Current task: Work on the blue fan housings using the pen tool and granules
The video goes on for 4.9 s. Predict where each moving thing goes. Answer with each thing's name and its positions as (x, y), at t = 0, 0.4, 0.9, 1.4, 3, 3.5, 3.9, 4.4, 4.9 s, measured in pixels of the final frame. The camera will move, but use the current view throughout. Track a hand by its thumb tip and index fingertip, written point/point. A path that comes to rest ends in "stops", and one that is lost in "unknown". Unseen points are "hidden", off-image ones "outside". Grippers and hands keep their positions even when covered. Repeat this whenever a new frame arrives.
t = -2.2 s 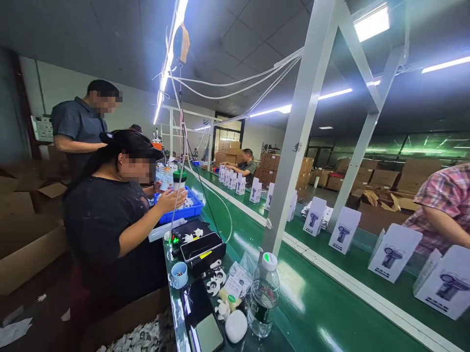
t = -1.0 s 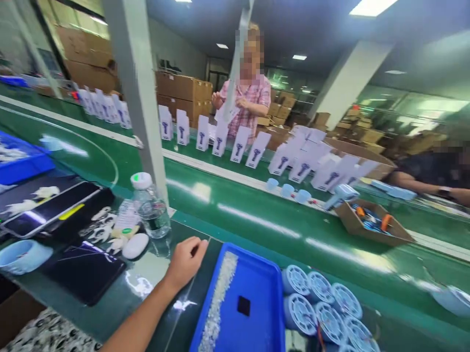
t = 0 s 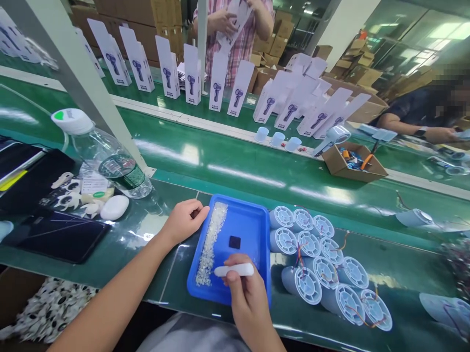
white pen tool: (235, 270) (236, 270) (234, 272) (281, 281) (283, 279) (284, 275) (258, 239) (268, 242) (280, 273)
left hand: (207, 208)/(197, 219) (207, 207)/(196, 219) (206, 208)/(194, 220) (208, 208)/(193, 219) (208, 209)/(194, 220) (208, 209)/(194, 220) (207, 208)/(192, 219) (209, 218)/(207, 221) (211, 218)/(208, 222)
right hand: (232, 269)/(225, 270) (233, 269)/(227, 269) (231, 273)/(226, 273) (279, 278)/(274, 270) (325, 320)/(318, 305) (284, 273)/(280, 263) (252, 240)/(254, 237) (277, 239)/(270, 235) (277, 273)/(275, 265)

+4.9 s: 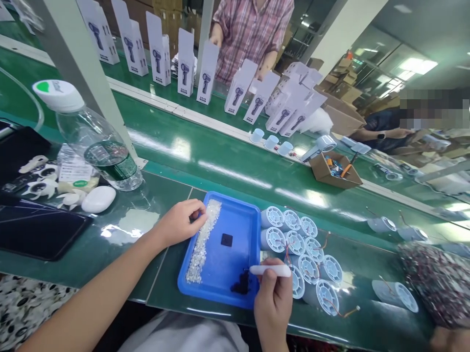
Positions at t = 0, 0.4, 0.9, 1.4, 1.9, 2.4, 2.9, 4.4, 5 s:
white pen tool: (270, 270) (263, 270) (260, 272) (244, 237) (245, 230) (242, 229) (241, 229) hidden (248, 232)
left hand: (206, 215)/(202, 219) (205, 214)/(202, 218) (205, 214)/(201, 218) (205, 216)/(202, 220) (206, 225)/(207, 227) (204, 225)/(206, 229) (203, 224)/(205, 228) (209, 223)/(208, 227) (211, 225)/(210, 229)
right hand: (268, 270)/(265, 262) (260, 270)/(256, 263) (255, 269)/(253, 262) (242, 235)/(239, 232) (252, 227)/(247, 224) (249, 226)/(244, 223) (247, 226)/(242, 224) unknown

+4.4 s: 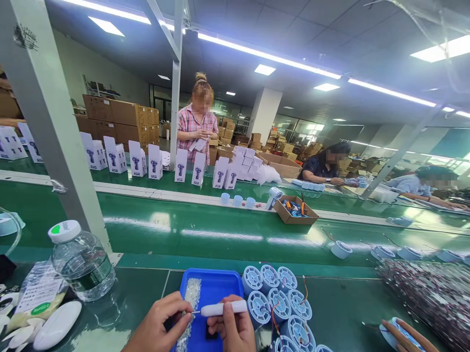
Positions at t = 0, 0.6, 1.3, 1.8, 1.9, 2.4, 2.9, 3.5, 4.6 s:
left hand: (192, 313)/(192, 320) (191, 314)/(192, 321) (190, 315)/(191, 322) (188, 305)/(188, 315) (187, 304)/(188, 312) (185, 301)/(186, 308) stops

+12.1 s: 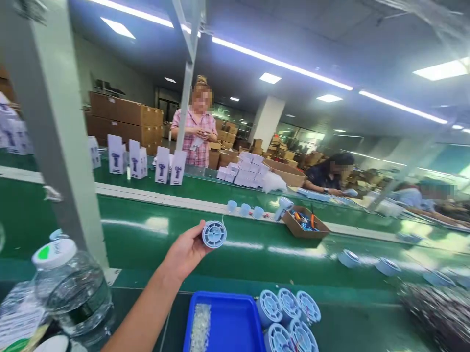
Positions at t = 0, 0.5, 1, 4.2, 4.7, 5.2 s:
light blue fan housing: (214, 235) (239, 253) (247, 263) hidden hidden hidden
left hand: (205, 223)/(208, 225) (232, 235)/(236, 241) (241, 244)/(245, 248) unknown

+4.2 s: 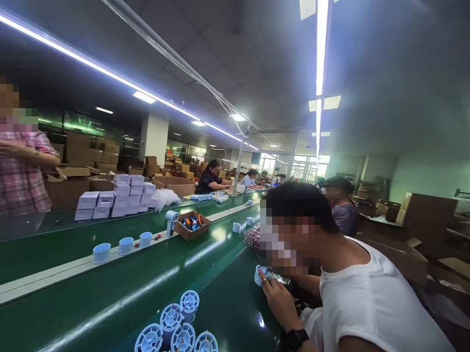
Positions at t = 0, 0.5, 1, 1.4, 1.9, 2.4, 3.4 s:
light blue fan housing: hidden hidden hidden (104, 346) outside outside outside

